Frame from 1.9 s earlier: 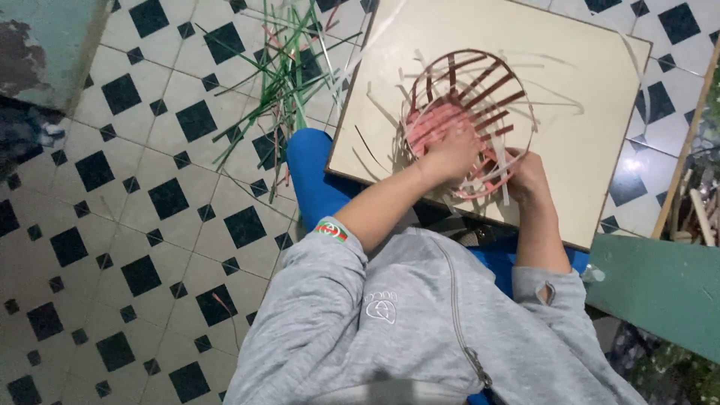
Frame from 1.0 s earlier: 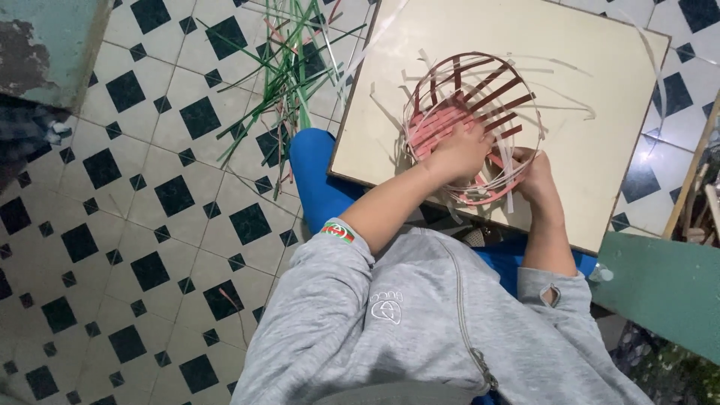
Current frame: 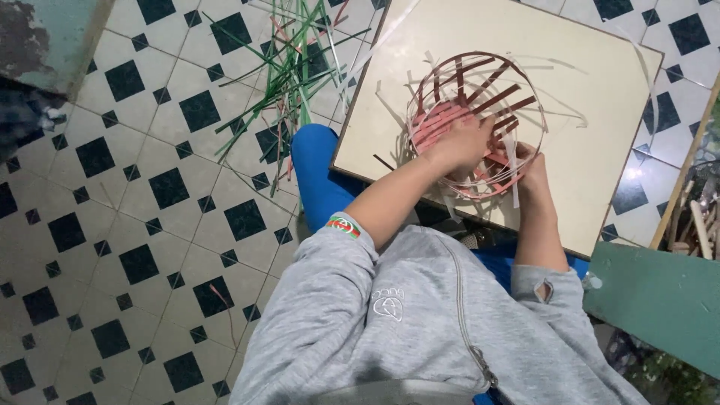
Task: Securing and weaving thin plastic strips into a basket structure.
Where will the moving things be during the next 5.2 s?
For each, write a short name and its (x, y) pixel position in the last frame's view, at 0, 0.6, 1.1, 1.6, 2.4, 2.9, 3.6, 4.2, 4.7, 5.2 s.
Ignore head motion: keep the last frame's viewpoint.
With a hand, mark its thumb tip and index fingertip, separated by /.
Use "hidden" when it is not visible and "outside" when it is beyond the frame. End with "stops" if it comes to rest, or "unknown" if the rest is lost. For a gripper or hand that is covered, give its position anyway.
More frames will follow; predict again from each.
pink and red woven plastic basket: (476, 126) (477, 127) (476, 128) (473, 127) (487, 133) (490, 116) (484, 115) (477, 116) (472, 127) (477, 119)
left hand: (479, 166)/(490, 119) (480, 147)/(483, 126) (479, 146)/(480, 129) (480, 153)/(488, 118) (423, 207)/(447, 168) (459, 177)/(458, 179) (494, 160)/(495, 131) (467, 147)/(463, 151) (472, 164)/(464, 131) (474, 167)/(460, 141)
right hand: (497, 152)/(500, 144) (490, 151)/(497, 147) (491, 157)/(495, 152) (491, 142)/(499, 137) (456, 236)/(457, 207) (510, 184)/(529, 159) (573, 169)/(574, 162) (490, 112)/(492, 119) (481, 124)/(484, 124) (477, 108)/(474, 114)

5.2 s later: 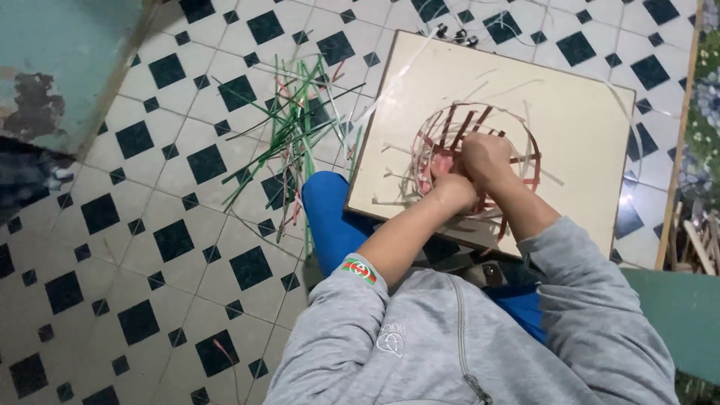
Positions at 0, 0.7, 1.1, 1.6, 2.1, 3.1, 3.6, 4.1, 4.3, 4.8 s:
left hand: (478, 202)/(461, 179) (462, 194)/(465, 198) (454, 196)/(479, 182) (468, 204)/(471, 174) (457, 209)/(471, 169) (468, 201)/(475, 173) (466, 192)/(478, 169) (480, 187)/(478, 172) (474, 186)/(480, 174) (468, 191)/(477, 171)
right hand: (474, 148)/(472, 154) (467, 148)/(468, 148) (638, 164)/(631, 160) (520, 189)/(512, 183) (490, 180)/(494, 178) (498, 170)/(501, 170) (503, 181)/(505, 179) (506, 170)/(504, 166) (509, 169)/(507, 168) (502, 152)/(501, 155)

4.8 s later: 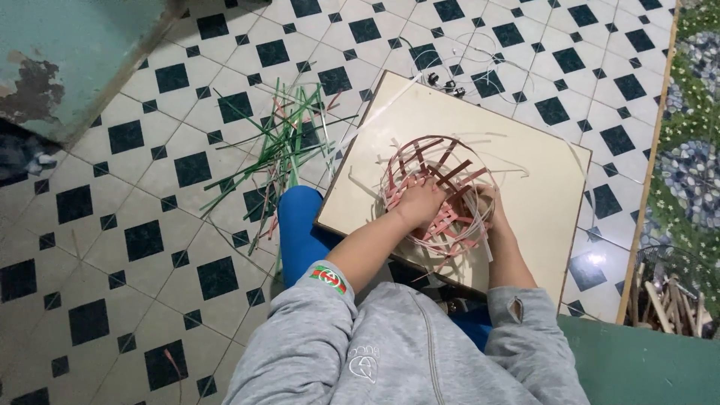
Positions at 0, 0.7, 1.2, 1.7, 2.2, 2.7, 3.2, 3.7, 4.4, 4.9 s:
left hand: (427, 219)/(437, 201) (431, 218)/(436, 205) (427, 218)/(435, 206) (429, 212)/(439, 202) (436, 217)/(446, 197) (420, 204)/(448, 194) (415, 207)/(446, 194) (434, 219)/(446, 187) (436, 230)/(442, 194) (437, 238)/(443, 195)
right hand: (463, 188)/(463, 190) (465, 214)/(464, 206) (462, 213)/(465, 206) (454, 212)/(460, 212) (451, 211)/(457, 211) (477, 232)/(471, 228) (470, 254)/(468, 265) (451, 258)/(457, 245) (443, 262)/(438, 262) (442, 258)/(456, 252)

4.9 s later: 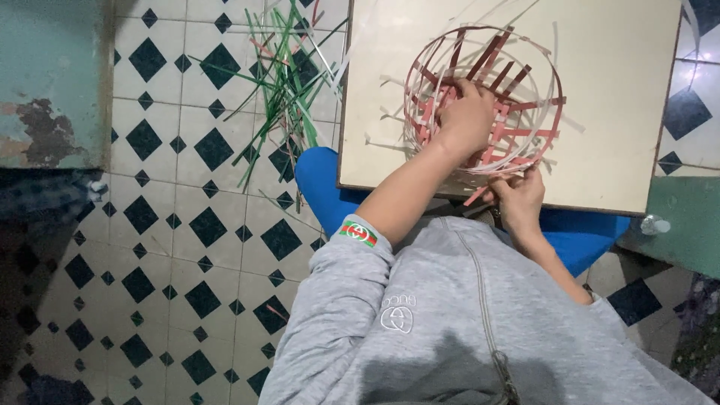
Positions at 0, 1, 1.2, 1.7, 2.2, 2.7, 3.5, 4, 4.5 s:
left hand: (482, 149)/(478, 94) (485, 135)/(480, 85) (486, 137)/(480, 85) (485, 133)/(480, 85) (481, 125)/(481, 86) (481, 123)/(478, 86) (477, 121)/(477, 89) (478, 124)/(476, 91) (496, 135)/(480, 85)
right hand: (492, 178)/(509, 165) (505, 170)/(504, 171) (504, 174)/(504, 172) (498, 175)/(502, 175) (488, 172)/(491, 170) (495, 172)/(492, 175) (485, 176)/(479, 179) (492, 178)/(492, 184) (527, 179)/(528, 174)

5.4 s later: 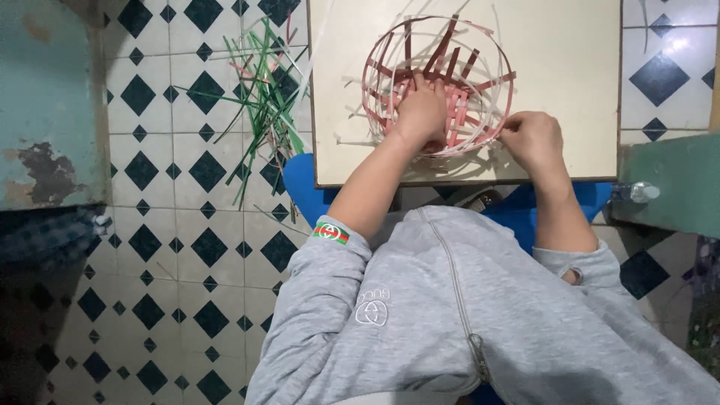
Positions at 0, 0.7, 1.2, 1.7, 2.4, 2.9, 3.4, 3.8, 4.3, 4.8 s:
left hand: (445, 139)/(439, 79) (429, 113)/(440, 80) (443, 134)/(442, 79) (434, 119)/(441, 80) (441, 131)/(441, 79) (432, 115)/(442, 80) (430, 115)/(442, 80) (433, 113)/(442, 80) (436, 124)/(442, 81) (435, 112)/(444, 81)
right hand: (505, 131)/(499, 129) (469, 137)/(511, 104) (469, 162)/(476, 164) (496, 146)/(486, 155) (478, 137)/(488, 126) (470, 152)/(467, 141) (481, 147)/(467, 130) (480, 142)/(480, 130) (476, 141)/(474, 133) (483, 129)/(480, 127)

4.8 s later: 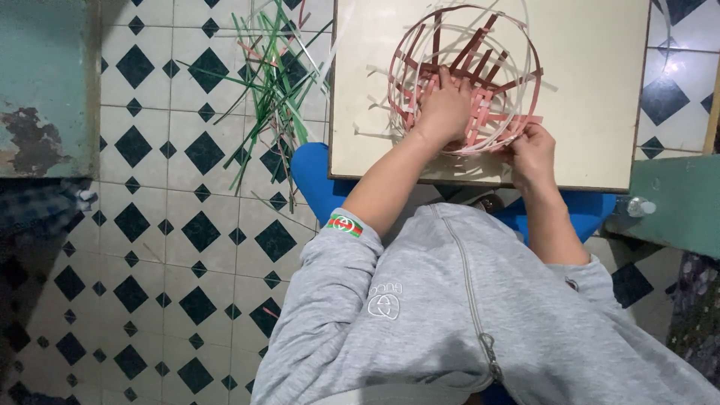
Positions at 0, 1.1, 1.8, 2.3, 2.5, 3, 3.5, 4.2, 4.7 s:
left hand: (457, 109)/(468, 78) (462, 119)/(467, 78) (456, 111)/(465, 78) (456, 115)/(467, 80) (458, 119)/(466, 79) (458, 115)/(465, 77) (461, 115)/(465, 79) (458, 121)/(466, 78) (460, 150)/(463, 93)
right hand: (504, 130)/(501, 127) (535, 132)/(548, 125) (518, 110)/(515, 107) (540, 110)/(522, 112) (524, 108)/(525, 116) (539, 97)/(527, 118) (533, 120)/(537, 127) (520, 117)/(529, 114) (536, 119)/(537, 121)

